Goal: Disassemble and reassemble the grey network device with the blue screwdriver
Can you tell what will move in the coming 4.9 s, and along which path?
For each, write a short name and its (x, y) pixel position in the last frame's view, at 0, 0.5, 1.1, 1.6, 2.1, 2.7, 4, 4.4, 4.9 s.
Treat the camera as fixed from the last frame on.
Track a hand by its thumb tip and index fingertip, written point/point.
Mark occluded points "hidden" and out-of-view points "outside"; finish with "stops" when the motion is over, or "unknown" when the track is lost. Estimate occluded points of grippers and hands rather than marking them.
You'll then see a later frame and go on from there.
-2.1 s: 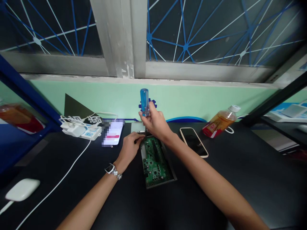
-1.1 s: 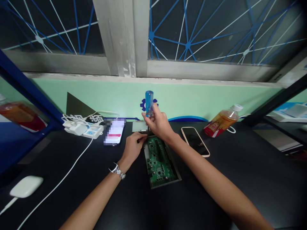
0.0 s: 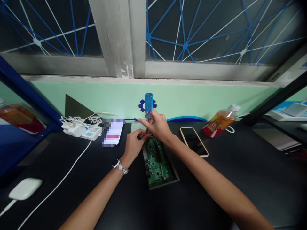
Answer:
left hand: (150, 135)/(149, 135) (148, 136)/(150, 136) (149, 134)/(146, 132) (148, 135)/(149, 135) (149, 136)/(150, 132) (150, 134)/(146, 135) (149, 134)/(150, 133) (148, 135)/(151, 132) (144, 137)/(148, 138)
right hand: (139, 121)/(144, 116) (145, 129)/(141, 128) (145, 127)/(148, 128) (142, 128)/(145, 125) (144, 127)/(142, 128) (141, 125)/(148, 126) (143, 123)/(145, 121) (147, 119)/(148, 120) (144, 118)/(153, 118)

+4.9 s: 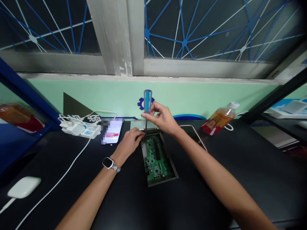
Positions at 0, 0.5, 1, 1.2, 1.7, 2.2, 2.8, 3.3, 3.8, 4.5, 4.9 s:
blue-handled screwdriver: (147, 108) (147, 109) (177, 111) (196, 120) (199, 129) (194, 132) (192, 133) (179, 119) (175, 117) stops
grey device chassis with green circuit board: (158, 160) (158, 160) (159, 162) (163, 164) (156, 167) (151, 163) stops
left hand: (143, 135)/(147, 136) (143, 135)/(147, 136) (142, 140)/(140, 133) (158, 147)/(158, 140) (151, 150)/(153, 139) (130, 140)/(130, 138) (131, 139)/(131, 141) (137, 134)/(138, 136) stops
right hand: (143, 116)/(152, 115) (141, 115)/(151, 117) (175, 108)/(176, 114) (198, 117)/(194, 123) (202, 123)/(200, 132) (197, 126)/(193, 133) (193, 129)/(189, 134) (173, 116)/(178, 118) (168, 115)/(174, 117) (166, 116)/(172, 116) (165, 117)/(169, 117)

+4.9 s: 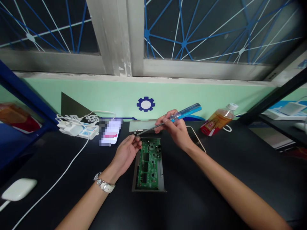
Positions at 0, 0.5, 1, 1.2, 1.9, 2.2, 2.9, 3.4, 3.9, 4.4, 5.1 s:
blue-handled screwdriver: (174, 118) (173, 121) (168, 104) (169, 105) (166, 108) (168, 107) (166, 106) (151, 111) (150, 112) stops
left hand: (136, 136)/(136, 138) (138, 137)/(139, 139) (137, 135)/(135, 140) (137, 136)/(135, 142) (135, 134)/(135, 139) (135, 134)/(133, 140) (139, 141)/(140, 137) (142, 148)/(147, 139) (141, 146)/(146, 139) (145, 140)/(146, 134) (148, 135)/(149, 132)
right hand: (164, 118)/(168, 118) (158, 124)/(161, 122) (161, 101)/(163, 105) (161, 103)/(164, 107) (158, 107)/(160, 110) (159, 106)/(161, 110) (157, 107)/(159, 110) (144, 119)/(145, 118) (143, 120)/(144, 119) (141, 120)/(143, 120) (140, 123)/(143, 122)

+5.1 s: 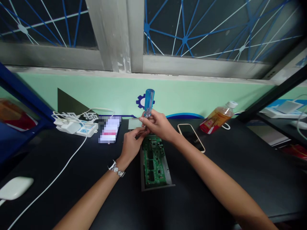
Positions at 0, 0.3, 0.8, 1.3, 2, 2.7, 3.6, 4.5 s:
right hand: (140, 120)/(143, 119) (146, 125)/(143, 125) (145, 124)/(147, 125) (142, 124)/(147, 123) (143, 124)/(147, 124) (144, 125)/(144, 123) (141, 123)/(145, 123) (144, 117)/(149, 116)

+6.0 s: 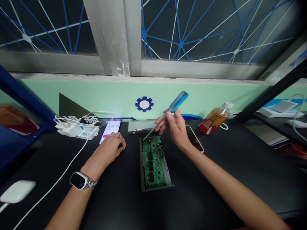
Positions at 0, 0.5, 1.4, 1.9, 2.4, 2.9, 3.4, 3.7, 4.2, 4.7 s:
blue-handled screwdriver: (169, 111) (181, 130) (185, 131) (186, 130) (178, 108) (164, 111) stops
left hand: (123, 145)/(125, 148) (141, 142)/(141, 143) (146, 139)/(145, 139) (143, 138)/(143, 137) (147, 143)/(148, 135) (142, 147)/(150, 137) (142, 147)/(150, 138) (142, 147)/(150, 138) (144, 146)/(150, 138) (163, 133)/(161, 134)
right hand: (167, 112)/(167, 114) (174, 131)/(180, 128) (179, 131)/(184, 130) (179, 131)/(183, 130) (170, 113)/(172, 112) (158, 118)/(162, 118) stops

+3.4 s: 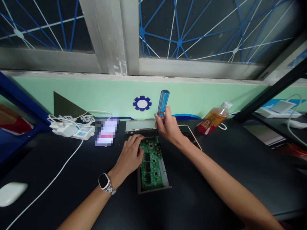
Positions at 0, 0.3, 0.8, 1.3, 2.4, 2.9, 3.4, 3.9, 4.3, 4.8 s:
left hand: (139, 148)/(147, 139) (139, 147)/(148, 139) (141, 146)/(148, 138) (161, 133)/(159, 134) (157, 136)/(159, 134) (159, 134)/(156, 133) (156, 133)/(158, 135) (158, 134)/(158, 130) (158, 135)/(156, 133) (156, 133)/(159, 134)
right hand: (155, 118)/(160, 117) (154, 119)/(159, 119) (154, 119)/(159, 119) (154, 119)/(160, 119) (156, 126)/(157, 128) (151, 126)/(156, 127) (154, 128)/(151, 123) (154, 126)/(157, 127) (152, 125)/(159, 126) (154, 127)/(151, 123)

